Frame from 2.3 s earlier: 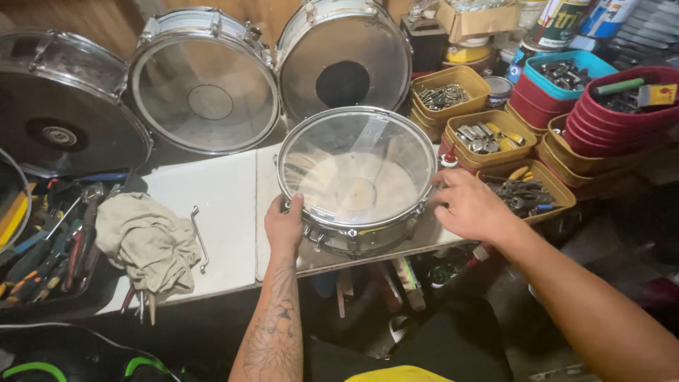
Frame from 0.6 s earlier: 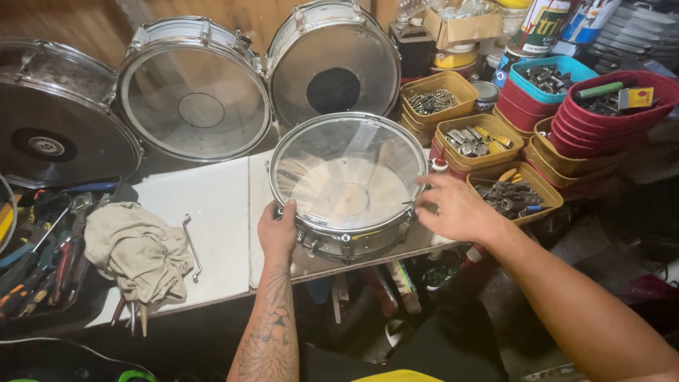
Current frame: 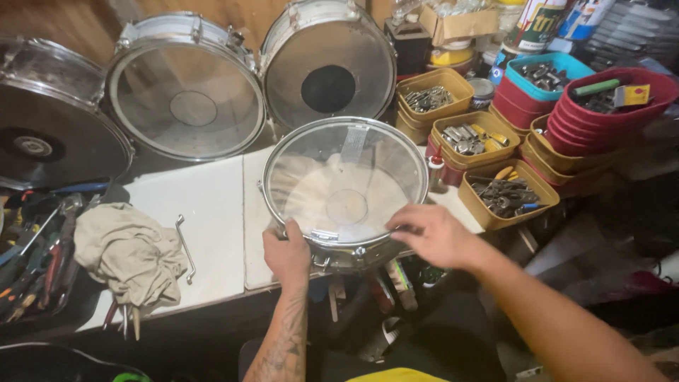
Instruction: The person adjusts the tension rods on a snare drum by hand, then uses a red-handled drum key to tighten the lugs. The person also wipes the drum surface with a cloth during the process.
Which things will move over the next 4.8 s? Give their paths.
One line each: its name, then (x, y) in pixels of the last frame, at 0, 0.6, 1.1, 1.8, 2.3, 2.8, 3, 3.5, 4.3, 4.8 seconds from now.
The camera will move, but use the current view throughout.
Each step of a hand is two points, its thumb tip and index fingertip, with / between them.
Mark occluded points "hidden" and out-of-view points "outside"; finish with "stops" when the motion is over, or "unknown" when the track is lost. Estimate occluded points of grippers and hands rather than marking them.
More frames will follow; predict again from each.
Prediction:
chrome snare drum with clear head: (346, 189) (346, 188) (345, 189) (325, 179) (330, 180) stops
small drum key: (399, 228) (353, 252) (372, 229) (394, 200) (396, 202) (395, 210) (400, 201) stops
left hand: (292, 221)/(283, 233) (290, 214)/(279, 223) (278, 205)/(276, 216) (300, 217)/(294, 233) stops
right hand: (393, 237)/(386, 230) (355, 252)/(350, 247) (349, 236)/(356, 235) (401, 209)/(383, 198) (400, 207)/(390, 205) (397, 215)/(385, 221) (389, 211)/(399, 195) (402, 205)/(383, 205) (404, 219)/(396, 211) (405, 220)/(400, 220)

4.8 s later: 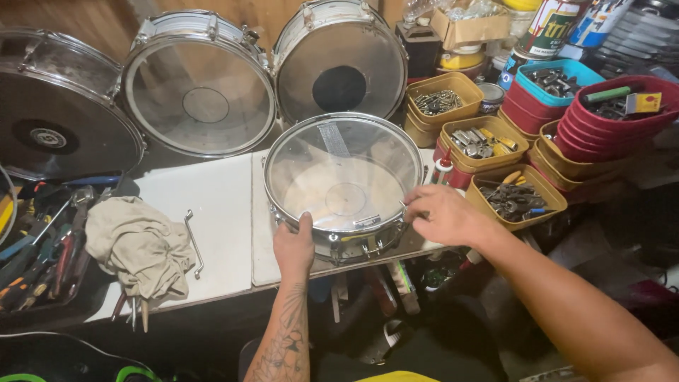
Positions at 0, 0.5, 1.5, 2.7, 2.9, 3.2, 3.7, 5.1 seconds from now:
right hand: (415, 221)/(410, 222) (417, 221)/(414, 226) (417, 222)/(414, 226) (422, 219)/(418, 219) (411, 222)/(402, 206) (416, 214)/(404, 225) (413, 212)/(405, 207) (418, 224)/(411, 229)

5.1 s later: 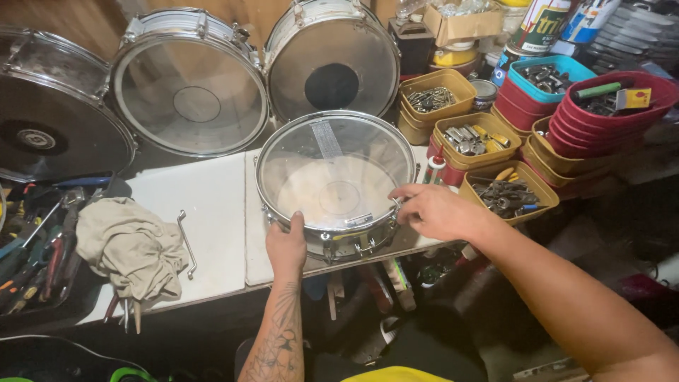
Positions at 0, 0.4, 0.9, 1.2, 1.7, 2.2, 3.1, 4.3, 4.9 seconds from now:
small drum key: (398, 202) (425, 181) (407, 226) (406, 228) (416, 243) (414, 259) (377, 245) hidden hidden
left hand: (302, 214)/(292, 228) (301, 215)/(292, 229) (310, 258)/(308, 266) (319, 262)/(313, 258) (326, 251)/(325, 247) (326, 249)/(322, 245) (266, 220)/(260, 214) (264, 191)/(262, 207) (156, 266)/(123, 261)
right hand: (410, 222)/(403, 226) (420, 192)/(410, 175) (393, 225)/(399, 220) (393, 226)/(397, 221) (401, 239)/(403, 232) (399, 254)/(401, 249) (364, 245)/(368, 240) (343, 271)/(367, 259) (425, 251)/(427, 252)

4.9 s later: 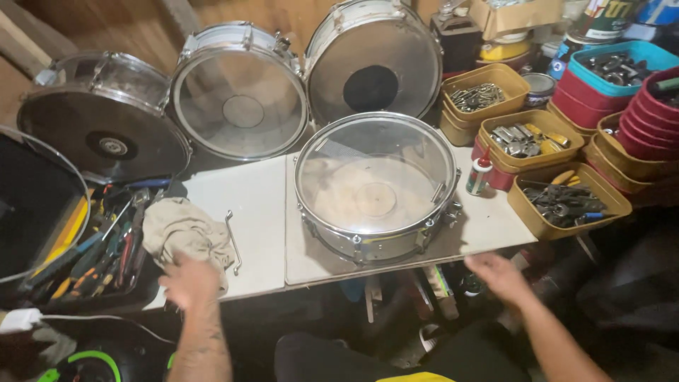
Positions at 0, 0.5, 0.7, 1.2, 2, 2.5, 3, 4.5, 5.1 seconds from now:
beige cloth rag: (189, 238) (211, 261) (294, 321) (308, 326) (197, 246) (198, 255) stops
small drum key: hidden hidden hidden hidden hidden hidden (481, 224) (464, 221) (374, 231)
left hand: (205, 263)/(177, 258) (204, 249)/(212, 254) (294, 310)/(270, 299) (298, 320)/(294, 313) (215, 246)/(201, 251) (300, 219)/(299, 210) (299, 220)/(300, 215) (346, 253)/(343, 245) (328, 245)/(323, 237)
right hand: (466, 260)/(468, 261) (347, 295)/(339, 277) (321, 293)/(300, 266) (313, 335)/(302, 312) (470, 302)/(471, 303) (471, 210)/(471, 215) (463, 218)/(467, 224) (466, 227)/(450, 211) (371, 232)/(362, 226)

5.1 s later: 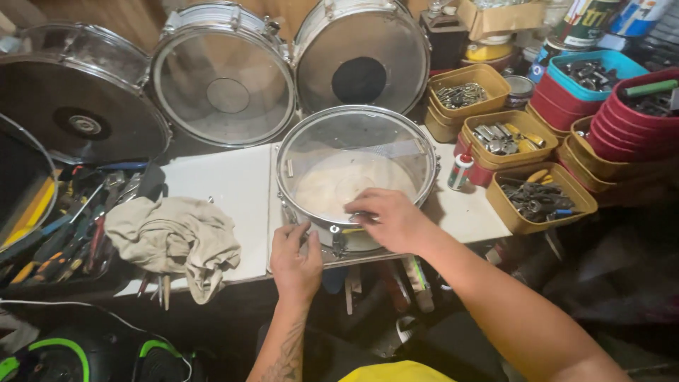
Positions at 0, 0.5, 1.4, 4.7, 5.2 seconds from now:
small drum key: (360, 218) (333, 218) (332, 224) stops
left hand: (313, 231)/(307, 223) (303, 240)/(298, 232) (299, 240)/(292, 233) unknown
right hand: (356, 219)/(348, 213) (330, 222)/(331, 218) (341, 220)/(322, 224) (339, 212)/(335, 225) (339, 215)/(332, 226)

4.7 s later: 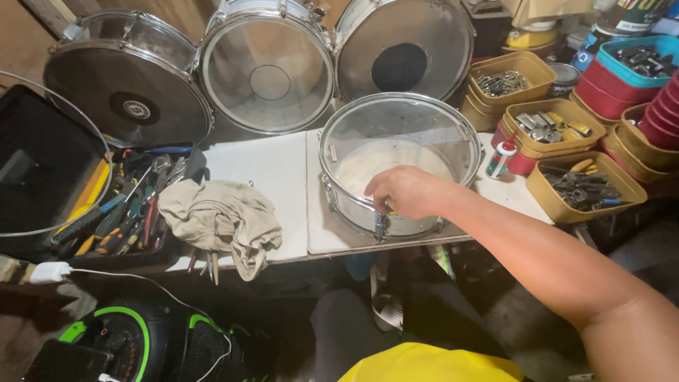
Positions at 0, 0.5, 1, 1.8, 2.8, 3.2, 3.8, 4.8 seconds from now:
small drum key: (384, 207) (383, 210) (383, 208) (440, 211) (443, 208) (415, 214) (413, 213) (430, 260)
right hand: (389, 199)/(385, 211) (390, 201)/(383, 211) (393, 201)/(393, 215) (433, 220)/(421, 209) (432, 212)/(425, 206) (418, 214)/(413, 215) (422, 212)/(415, 217) (417, 265)/(418, 262)

